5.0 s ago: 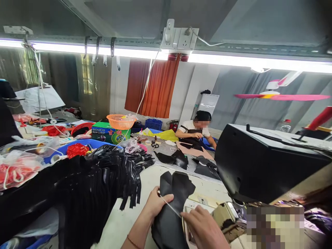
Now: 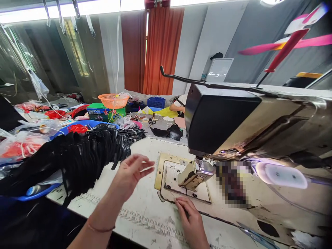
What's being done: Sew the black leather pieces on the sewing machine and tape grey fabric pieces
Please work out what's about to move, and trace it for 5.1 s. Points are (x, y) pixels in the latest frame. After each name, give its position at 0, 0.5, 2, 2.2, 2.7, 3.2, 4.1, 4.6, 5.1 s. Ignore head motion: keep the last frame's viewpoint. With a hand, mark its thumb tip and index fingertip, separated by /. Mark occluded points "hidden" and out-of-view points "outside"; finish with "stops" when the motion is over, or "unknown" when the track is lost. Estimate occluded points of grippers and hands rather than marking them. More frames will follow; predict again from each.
small metal bobbin: hidden hidden (191, 226) (193, 225) (197, 222) hidden hidden hidden (209, 233)
thin sewing thread: hidden hidden hidden hidden (180, 205) (173, 197) (163, 185) (201, 206) (200, 222)
right hand: (178, 204)/(175, 205) (182, 210)/(180, 201) (194, 228)/(189, 220) (188, 222)/(185, 214) (197, 213)/(194, 213) (205, 213)/(201, 211) (212, 213)/(209, 212) (213, 214)/(210, 212) (217, 216)/(214, 213)

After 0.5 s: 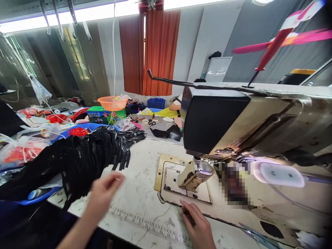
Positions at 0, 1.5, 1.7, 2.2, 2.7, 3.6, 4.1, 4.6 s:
small metal bobbin: hidden (191, 228) (193, 226) (197, 224) hidden hidden hidden (210, 235)
thin sewing thread: hidden hidden hidden (178, 206) (172, 198) (162, 186) (201, 207) (200, 223)
right hand: (182, 212)/(180, 203) (194, 230)/(188, 222) (188, 223)/(185, 216) (198, 215)/(194, 215) (205, 214)/(201, 212) (213, 215)/(210, 213) (214, 216)/(211, 213) (217, 217)/(214, 214)

